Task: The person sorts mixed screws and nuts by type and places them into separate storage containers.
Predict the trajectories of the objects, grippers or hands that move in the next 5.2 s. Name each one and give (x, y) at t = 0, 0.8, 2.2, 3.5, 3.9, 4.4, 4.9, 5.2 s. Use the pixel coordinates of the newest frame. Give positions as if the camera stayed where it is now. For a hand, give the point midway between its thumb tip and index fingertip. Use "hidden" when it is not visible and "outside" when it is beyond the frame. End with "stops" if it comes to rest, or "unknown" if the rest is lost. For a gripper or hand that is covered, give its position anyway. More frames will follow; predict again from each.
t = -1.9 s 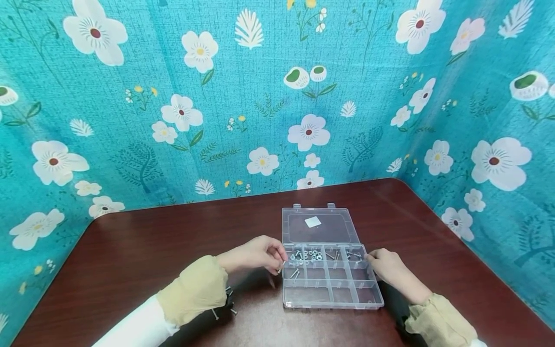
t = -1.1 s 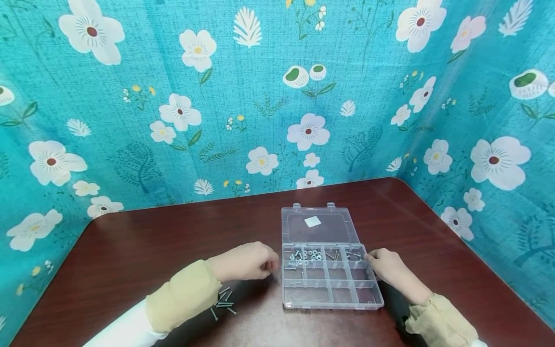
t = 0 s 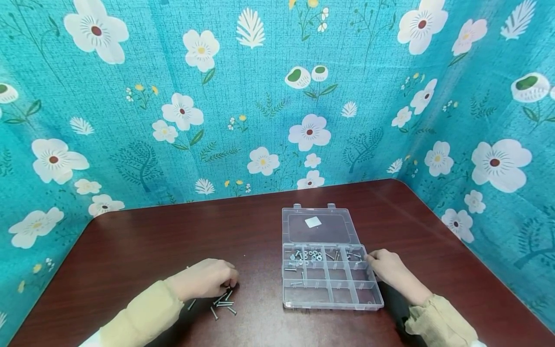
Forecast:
silver screw: (228, 291) (240, 279) (288, 263) hidden hidden hidden hidden hidden
silver screw: (220, 299) (220, 299) hidden hidden hidden (259, 285) (280, 274) (295, 271)
left hand: (232, 287) (246, 281) (288, 266) (232, 292) (234, 298) (257, 289) (282, 279) (295, 272)

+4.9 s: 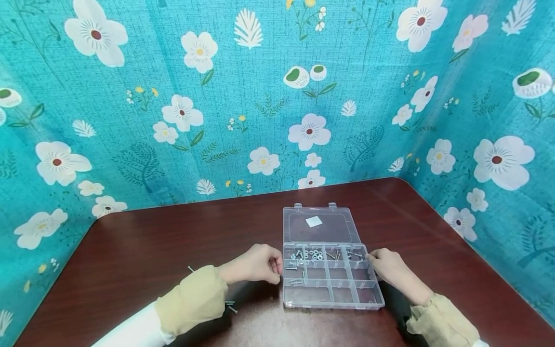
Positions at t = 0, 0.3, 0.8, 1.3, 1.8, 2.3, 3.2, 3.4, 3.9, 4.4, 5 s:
silver screw: (279, 274) (295, 270) (296, 274) (296, 274) (296, 274) (296, 274) (296, 274) (296, 274) hidden hidden hidden
silver screw: (232, 309) (232, 309) (232, 309) (233, 310) (234, 311) (242, 307) (279, 291) (281, 284) (288, 269) hidden hidden
left hand: (282, 278) (295, 272) (286, 274) (251, 305) (237, 313) (245, 311) (280, 291) (284, 282) (294, 268) (288, 270) (253, 290)

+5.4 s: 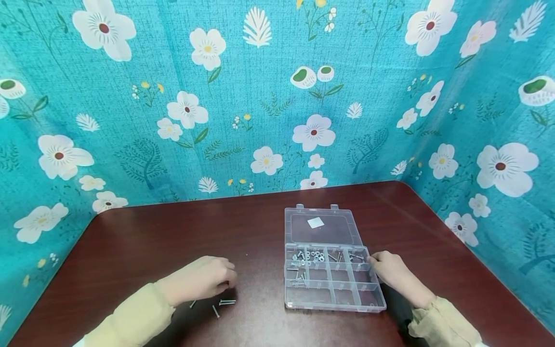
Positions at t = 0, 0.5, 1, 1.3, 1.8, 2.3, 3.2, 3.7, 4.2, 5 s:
silver screw: (193, 304) (193, 304) (195, 299) (196, 297) (207, 275) (230, 253) (285, 263) (297, 271) hidden hidden
left hand: (233, 288) (210, 285) (198, 299) (197, 302) (210, 279) (235, 259) (290, 269) (300, 267) (274, 289) (225, 312)

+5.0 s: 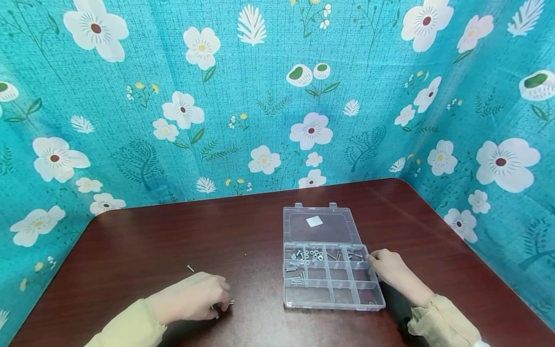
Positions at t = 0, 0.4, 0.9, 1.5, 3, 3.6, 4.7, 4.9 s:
silver screw: (214, 314) (214, 315) (225, 303) (240, 290) (291, 264) hidden hidden hidden
left hand: (223, 313) (217, 318) (228, 306) (243, 287) (297, 263) (263, 259) (201, 267) (197, 270)

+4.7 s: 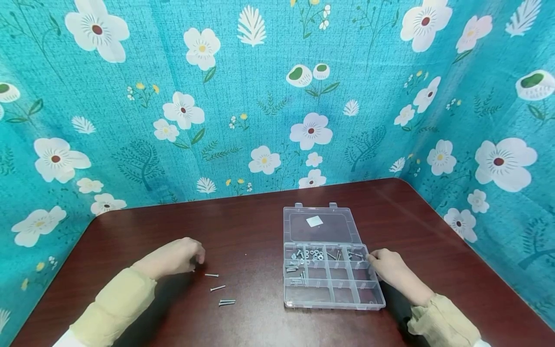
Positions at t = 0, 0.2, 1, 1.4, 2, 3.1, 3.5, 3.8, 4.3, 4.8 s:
short silver screw: (193, 269) (191, 269) (196, 268) (218, 267) (254, 268) (294, 269) hidden hidden hidden hidden
left hand: (201, 267) (197, 269) (201, 271) (223, 271) (261, 269) (295, 267) (274, 275) (255, 286) (231, 298) (228, 303)

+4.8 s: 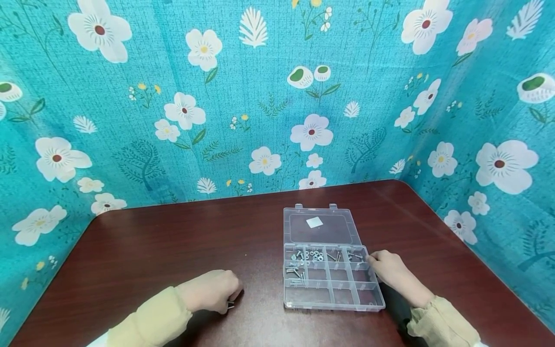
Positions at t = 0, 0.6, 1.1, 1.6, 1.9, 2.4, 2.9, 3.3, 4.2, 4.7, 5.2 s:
long silver screw: (231, 303) (249, 303) (274, 293) (295, 274) (304, 269) (323, 274) stops
long silver screw: (231, 307) (231, 307) (231, 307) (231, 307) (231, 307) (231, 307) (231, 307) (231, 307) (231, 307) (236, 307) (250, 307)
left hand: (228, 303) (249, 305) (275, 297) (296, 277) (307, 270) (314, 267) (287, 274) (259, 284) (229, 303) (236, 307) (252, 311)

